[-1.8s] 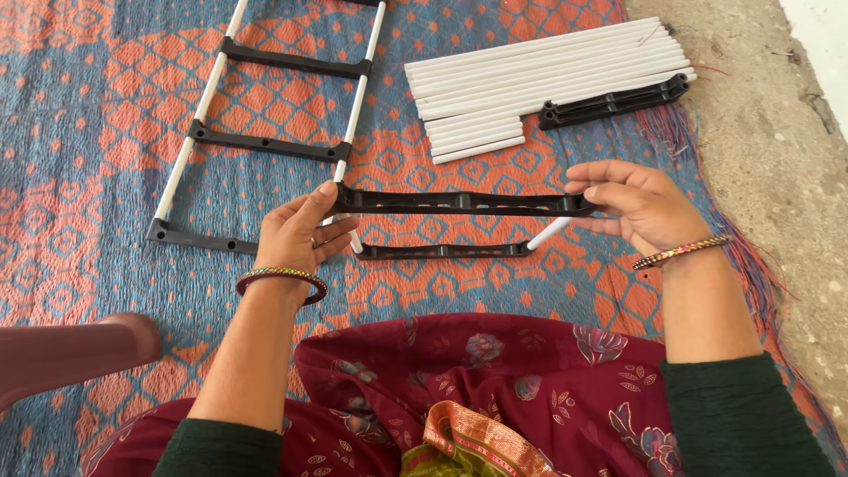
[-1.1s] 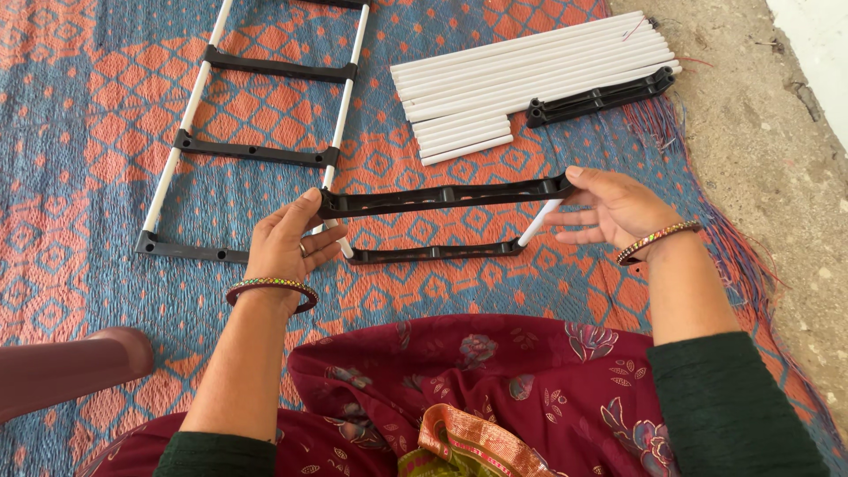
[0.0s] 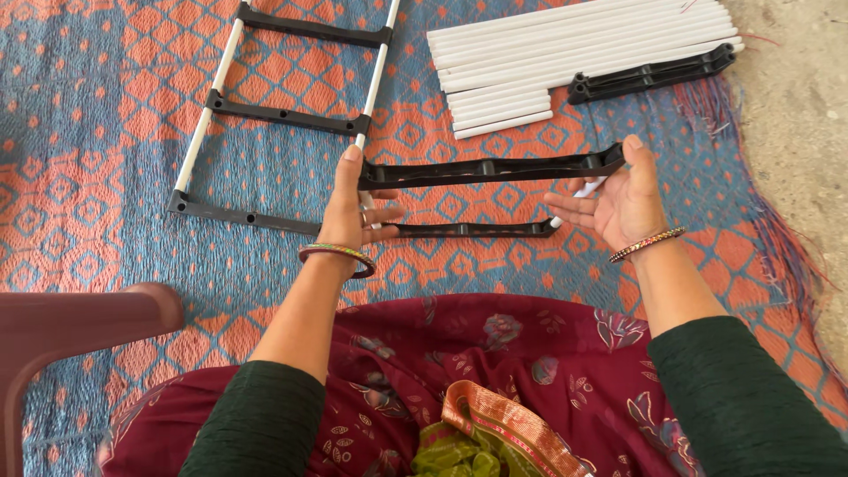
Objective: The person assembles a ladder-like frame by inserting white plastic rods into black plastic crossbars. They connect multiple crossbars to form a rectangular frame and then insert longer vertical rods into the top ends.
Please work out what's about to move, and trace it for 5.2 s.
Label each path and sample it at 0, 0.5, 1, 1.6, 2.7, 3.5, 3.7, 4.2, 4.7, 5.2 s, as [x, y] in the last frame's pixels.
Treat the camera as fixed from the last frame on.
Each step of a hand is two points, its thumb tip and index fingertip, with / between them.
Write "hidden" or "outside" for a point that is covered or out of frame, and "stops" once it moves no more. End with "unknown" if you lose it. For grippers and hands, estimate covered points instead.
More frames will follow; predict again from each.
black plastic crossbar: [488, 170] [488, 178] [495, 166] [491, 184] [491, 197] [493, 205] [495, 206] [492, 210] [486, 185] [491, 173]
left hand: [347, 154]/[374, 174] [340, 152]/[369, 196] [327, 147]/[389, 182] [360, 159]/[364, 167] [441, 165]/[397, 110] [421, 166]/[405, 172] [412, 138]/[399, 139] [372, 131]/[395, 159] [336, 150]/[392, 170] [354, 168]/[389, 184]
right hand: [639, 133]/[591, 178] [640, 158]/[596, 190] [664, 133]/[617, 162] [634, 154]/[607, 154] [553, 145]/[562, 153] [570, 144]/[576, 163] [568, 145]/[574, 159] [580, 220]/[589, 183] [594, 170]/[590, 181] [632, 120]/[600, 150]

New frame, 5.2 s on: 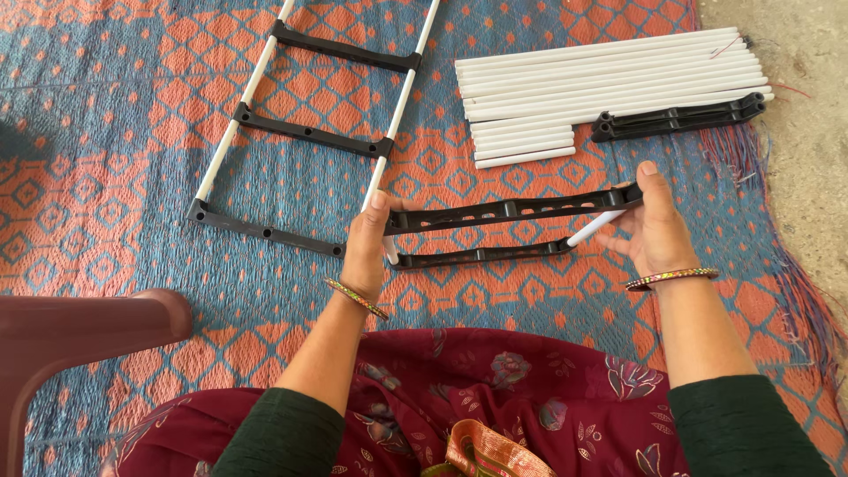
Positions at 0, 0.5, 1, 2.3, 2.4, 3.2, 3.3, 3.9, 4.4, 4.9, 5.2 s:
black plastic crossbar: [509, 209] [519, 208] [510, 210] [504, 201] [506, 199] [505, 195] [505, 199] [470, 207] [461, 205] [554, 208] [551, 205]
frame of black crossbar and two white rods: [480, 254] [483, 239] [478, 247] [475, 240] [475, 243] [472, 245] [470, 250] [460, 256] [459, 255] [462, 258] [467, 257]
short white plastic rod: [525, 158] [525, 158] [525, 158] [522, 180] [536, 179] [536, 160] [474, 183] [383, 150] [375, 156] [377, 166] [387, 161]
left hand: [377, 198]/[408, 213] [377, 196]/[395, 230] [382, 195]/[401, 227] [379, 191]/[383, 168] [382, 190]/[385, 170] [399, 214]/[386, 183] [399, 216]/[386, 186] [397, 216]/[385, 187] [400, 216]/[388, 188] [406, 217]/[394, 190] [412, 218]/[400, 193]
right hand: [649, 167]/[616, 192] [671, 167]/[637, 197] [648, 166]/[612, 196] [562, 195]/[563, 185] [579, 190]/[578, 181] [575, 164]/[598, 145] [494, 180]/[510, 150] [373, 137]/[381, 107] [355, 146]/[357, 113] [354, 160]/[359, 140] [356, 150]/[361, 133]

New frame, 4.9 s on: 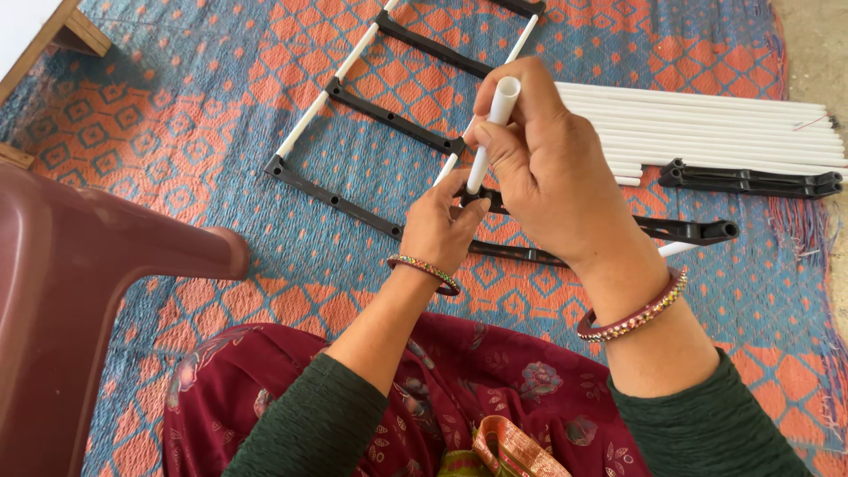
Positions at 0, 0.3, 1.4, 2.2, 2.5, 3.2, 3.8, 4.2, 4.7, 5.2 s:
black plastic crossbar: [639, 225] [634, 223] [590, 217] [590, 221] [596, 215] [586, 202] [587, 196] [582, 191] [596, 184] [581, 195]
frame of black crossbar and two white rods: [530, 254] [534, 255] [549, 241] [541, 248] [544, 249] [537, 254] [534, 245] [530, 237] [538, 230] [533, 250]
short white plastic rod: [492, 138] [503, 135] [499, 164] [492, 165] [506, 145] [504, 113] [492, 113] [484, 110] [490, 97] [471, 101]
short white plastic rod: [599, 174] [599, 174] [599, 174] [599, 174] [599, 174] [599, 174] [598, 187] [605, 194] [593, 211] [573, 237]
left hand: [486, 201]/[481, 175] [490, 204]/[484, 179] [534, 99]/[534, 172] [512, 122]/[520, 163] [515, 136]/[517, 146] [503, 165]/[501, 165] [494, 163]/[496, 165] [490, 159]/[494, 167] [496, 149]/[498, 157] [482, 159]/[486, 162]
right hand: [485, 121]/[497, 103] [491, 112]/[500, 98] [476, 164]/[469, 136] [476, 160]/[469, 150] [478, 154]/[469, 167] [564, 215]/[570, 206] [563, 212]/[572, 181] [561, 207]/[570, 195] [550, 217]/[552, 209] [575, 261]/[572, 235]

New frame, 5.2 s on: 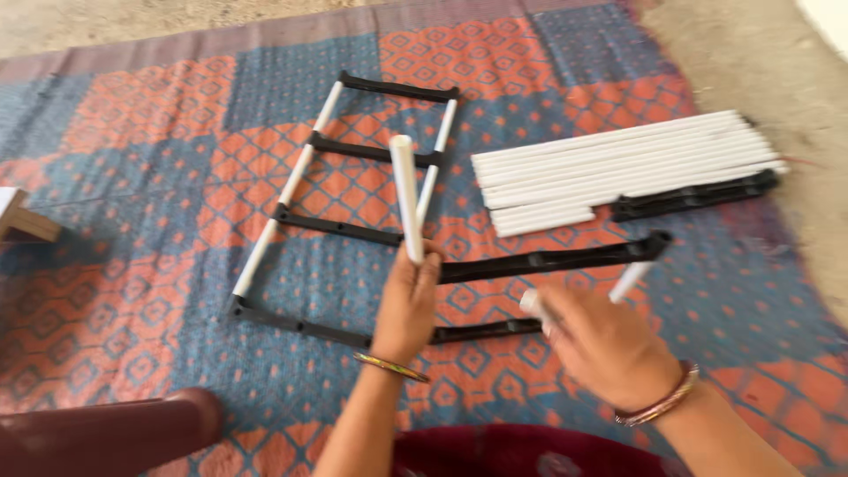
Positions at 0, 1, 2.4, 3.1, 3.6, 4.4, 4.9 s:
black plastic crossbar: [534, 262] [552, 273] [542, 282] [590, 312] [573, 321] [566, 320] [552, 295]
frame of black crossbar and two white rods: [509, 327] [543, 331] [535, 330] [565, 344] [552, 360] [538, 359] [530, 348]
short white plastic rod: [408, 200] [411, 224] [395, 224] [417, 275] [431, 278] [433, 285] [424, 234]
short white plastic rod: [541, 310] [798, 208] [751, 233] outside [786, 271] [776, 268] [755, 232]
left hand: [434, 254]/[438, 255] [449, 270]/[458, 274] [439, 262]/[447, 265] [388, 287]/[421, 300] [405, 278]/[438, 282] [426, 274]/[441, 297] [448, 256]/[455, 282]
right hand: [551, 326]/[540, 301] [787, 196]/[812, 189] [729, 224]/[718, 222] outside/[841, 294] outside/[773, 280] outside/[766, 273] [795, 233]/[702, 241]

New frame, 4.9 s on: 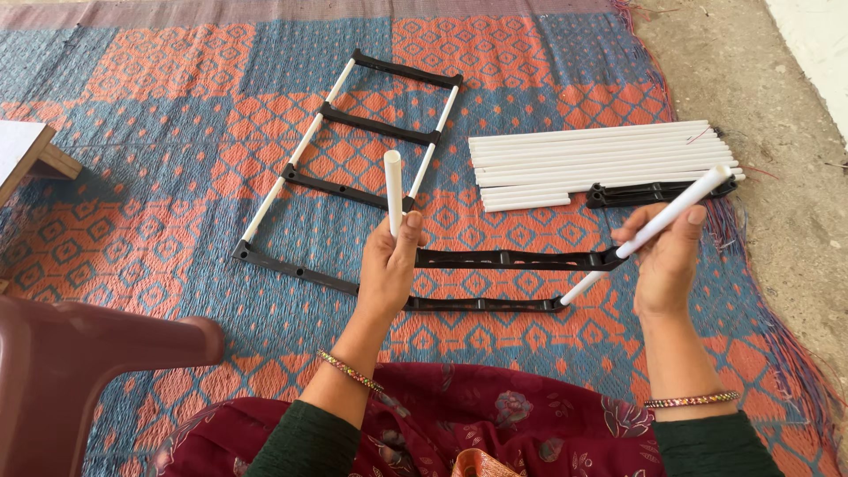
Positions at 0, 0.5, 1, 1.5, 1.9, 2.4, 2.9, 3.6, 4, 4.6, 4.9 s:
black plastic crossbar: [504, 260] [503, 258] [501, 282] [493, 285] [490, 289] [519, 276] [504, 291] [489, 296] stops
frame of black crossbar and two white rods: [480, 305] [481, 306] [481, 378] [483, 382] [486, 378] [491, 355] [480, 332] [450, 332] [450, 333] [453, 331] [459, 337]
short white plastic rod: [395, 196] [393, 194] [406, 187] [412, 211] [412, 219] [428, 184] [394, 215] [395, 222] [401, 211] stops
short white plastic rod: [672, 212] [665, 207] [620, 210] [577, 223] [576, 227] [655, 222] [686, 274] [682, 295] [695, 284] [682, 290] [676, 293]
black plastic crossbar: [659, 195] [659, 195] [659, 195] [659, 195] [647, 180] [681, 218] [839, 190] [464, 264] [477, 240] [477, 245] [522, 248]
left hand: [415, 217]/[421, 243] [408, 217]/[425, 226] [412, 224]/[418, 225] [419, 257]/[414, 233] [418, 262]/[415, 240] [430, 241]/[432, 215] [422, 218]/[420, 192] [417, 202]/[422, 158] [419, 197]/[437, 176] [423, 197]/[434, 172] [393, 165]/[425, 149]
right hand: [707, 217]/[640, 224] [687, 208]/[611, 230] [630, 216]/[598, 229] [594, 244]/[598, 231] [578, 226]/[583, 213] [648, 212]/[652, 207] outside [406, 201]/[350, 123] [431, 194]/[375, 153] [431, 192]/[378, 154] [427, 185]/[376, 143]

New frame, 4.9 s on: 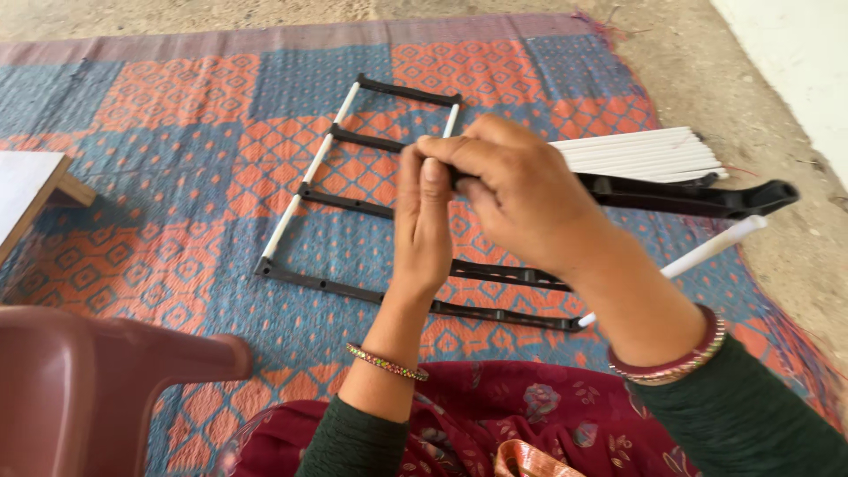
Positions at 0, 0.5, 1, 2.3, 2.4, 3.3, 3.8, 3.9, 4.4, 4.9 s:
black plastic crossbar: [527, 277] [537, 267] [554, 261] [565, 267] [568, 267] [581, 259] [574, 261] stops
frame of black crossbar and two white rods: [500, 315] [518, 310] [542, 300] [557, 312] [560, 311] [567, 298] stops
short white plastic rod: [439, 208] [439, 206] [439, 204] [451, 203] [453, 203] [467, 205] [465, 211] stops
short white plastic rod: [694, 256] [708, 238] [709, 238] [715, 244] [716, 245] [725, 232] stops
black plastic crossbar: [603, 191] [606, 169] [621, 158] [637, 161] [642, 162] [655, 162] [646, 163] stops
left hand: [433, 163]/[457, 149] [418, 154]/[439, 150] [411, 151]/[431, 149] [429, 140]/[444, 144] [427, 141]/[445, 143] [435, 145]/[459, 147] [440, 120]/[454, 167] stops
right hand: [465, 178]/[422, 141] [774, 166]/[833, 125] [728, 208]/[771, 164] [802, 204]/[770, 177] [835, 201]/[773, 185] outside/[794, 171] [846, 164]/[748, 170] [844, 162]/[749, 169] [843, 175]/[738, 181] [844, 169]/[741, 180]

